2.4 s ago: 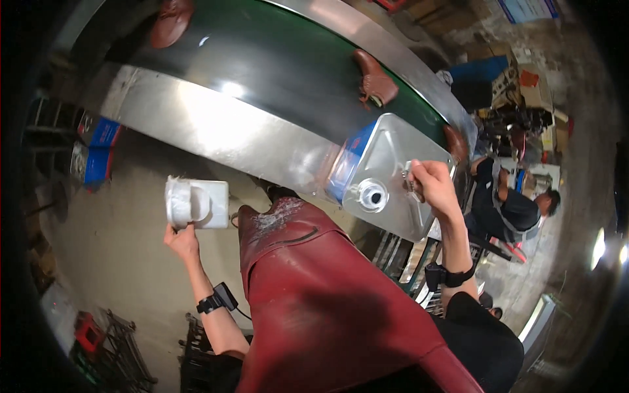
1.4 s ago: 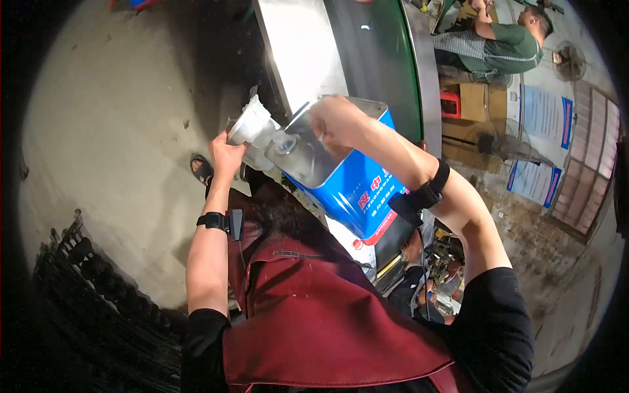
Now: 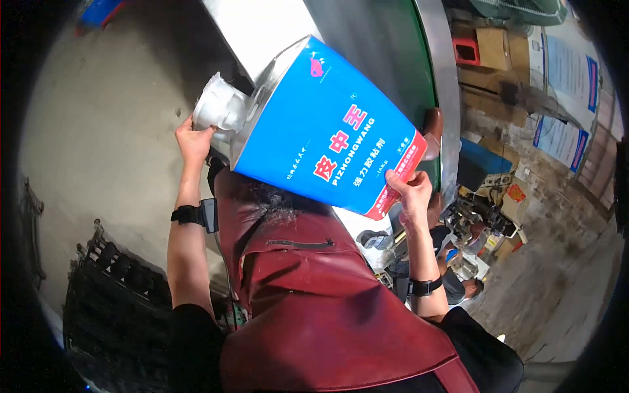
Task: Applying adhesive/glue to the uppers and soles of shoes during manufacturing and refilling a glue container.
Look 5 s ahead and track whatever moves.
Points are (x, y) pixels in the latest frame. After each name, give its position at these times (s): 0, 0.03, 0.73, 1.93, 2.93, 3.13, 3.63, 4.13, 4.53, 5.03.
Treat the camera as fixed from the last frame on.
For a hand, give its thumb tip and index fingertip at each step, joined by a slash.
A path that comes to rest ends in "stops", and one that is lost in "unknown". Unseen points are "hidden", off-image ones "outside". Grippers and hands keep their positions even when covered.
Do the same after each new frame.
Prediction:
blue metal glue can: (329, 133) (329, 130) (344, 127) (352, 129) (360, 128) (358, 127) stops
white plastic glue container: (222, 106) (222, 105) (235, 109) (247, 115) (255, 115) (254, 115) (257, 118) (257, 119) (255, 117) (250, 119)
left hand: (213, 126)/(205, 113) (214, 125)/(206, 112) (226, 124)/(218, 117) (239, 126)/(236, 116) (245, 126)/(240, 116) (245, 125)/(241, 115) (249, 126)/(244, 116) (249, 127)/(244, 119) (244, 127)/(239, 120) (241, 124)/(234, 116)
right hand: (389, 172)/(405, 176) (391, 171)/(407, 175) (407, 169)/(427, 173) (421, 171)/(438, 174) (432, 171)/(447, 175) (430, 172)/(449, 179) (429, 172)/(451, 182) (430, 173)/(452, 183) (430, 173)/(450, 181) (429, 174)/(447, 180)

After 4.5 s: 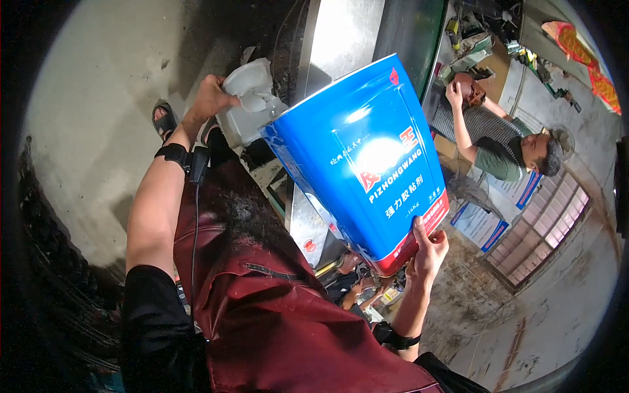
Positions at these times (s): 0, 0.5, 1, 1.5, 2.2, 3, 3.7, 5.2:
left hand: (236, 103)/(232, 93) (236, 98)/(231, 86) (232, 95)/(229, 83) (232, 91)/(229, 79) (235, 95)/(234, 86) (236, 97)/(235, 86) (232, 87)/(230, 73) (234, 91)/(231, 80)

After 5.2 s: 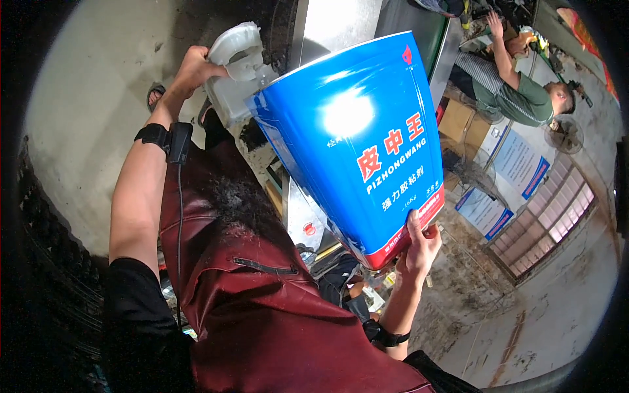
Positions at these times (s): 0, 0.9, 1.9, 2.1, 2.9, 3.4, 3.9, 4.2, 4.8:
left hand: (225, 73)/(222, 62) (224, 76)/(223, 65) (219, 70)/(219, 55) (219, 70)/(219, 56) (221, 66)/(219, 55) (222, 69)/(220, 58) (220, 66)/(220, 53) (219, 64)/(219, 50) (224, 60)/(227, 40)

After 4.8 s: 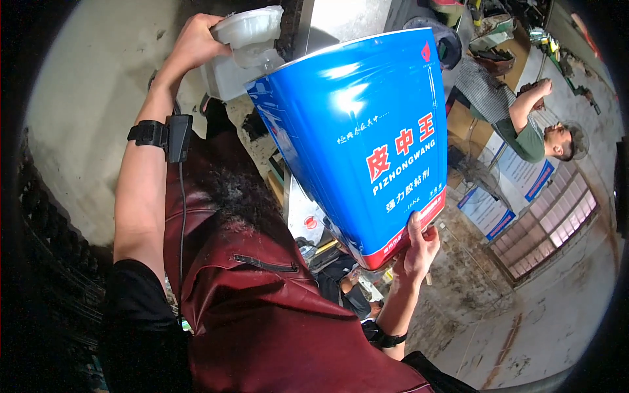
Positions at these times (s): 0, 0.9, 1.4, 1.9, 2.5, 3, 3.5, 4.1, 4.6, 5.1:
blue metal glue can: (361, 142) (360, 140) (359, 140) (359, 138) (360, 140) (361, 139) (361, 120) (362, 114) (362, 114) (358, 108)
white plastic glue container: (242, 52) (240, 53) (238, 52) (239, 51) (239, 47) (236, 47) (238, 39) (227, 40) (236, 46) (239, 48)
left hand: (227, 49)/(231, 30) (224, 55)/(221, 42) (227, 53)/(223, 41) (223, 53)/(220, 41) (222, 45)/(224, 27) (218, 47)/(215, 34) (223, 39)/(222, 28) (217, 43)/(214, 30) (225, 48)/(223, 34) (226, 48)/(225, 32)
right hand: (416, 213)/(418, 216) (417, 215)/(420, 216) (417, 215)/(420, 215) (415, 215)/(419, 215) (416, 215)/(418, 215) (415, 215)/(417, 215) (397, 207)/(399, 210) (419, 190)/(454, 184) (345, 59)/(325, 31) (380, 77)/(374, 47)

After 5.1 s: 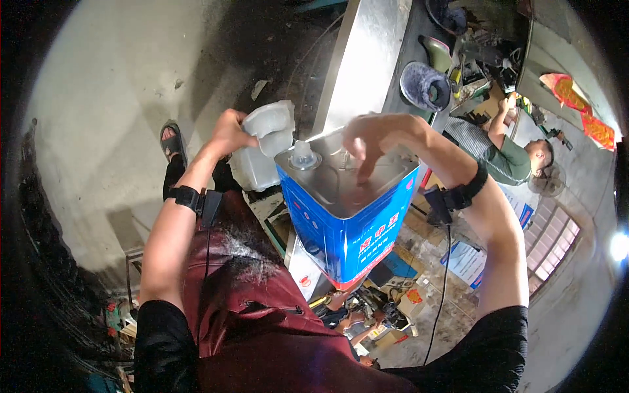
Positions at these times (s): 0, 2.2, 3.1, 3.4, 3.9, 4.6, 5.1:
blue metal glue can: (346, 201) outside stops
white plastic glue container: (263, 143) hidden (244, 327) (219, 367) (192, 383) (195, 377) (194, 371)
right hand: (360, 182)/(358, 158) outside (224, 340)/(210, 314) (206, 371)/(193, 355) (187, 392)/(187, 389) (194, 381)/(198, 387) (191, 375)/(199, 383)

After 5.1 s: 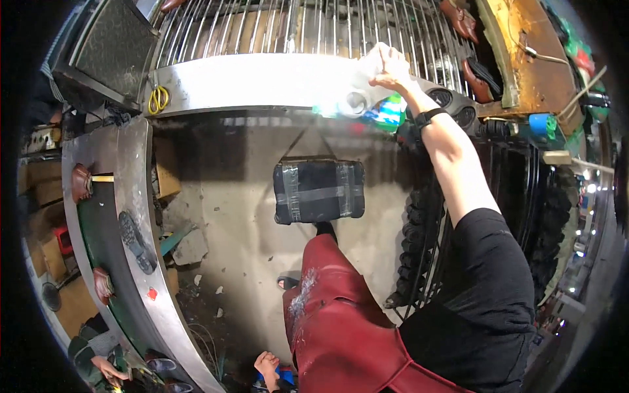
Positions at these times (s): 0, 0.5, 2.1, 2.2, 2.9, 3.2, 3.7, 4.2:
white plastic glue container: (362, 84) (383, 85) stops
small red cap: (152, 294) (152, 294) outside outside outside outside outside hidden
left hand: (269, 357)/(265, 352) (248, 349)/(248, 347) (318, 374)/(319, 370) (302, 379)/(304, 375) (300, 391)/(292, 391) (292, 381)/(287, 381) (319, 355)/(318, 357) (307, 339)/(306, 338)
right hand: (373, 86)/(380, 48) (268, 255)/(268, 254) outside (254, 390)/(251, 390) (259, 384)/(258, 382) (251, 383)/(245, 383) (317, 390)/(314, 388) (372, 353)/(368, 355)

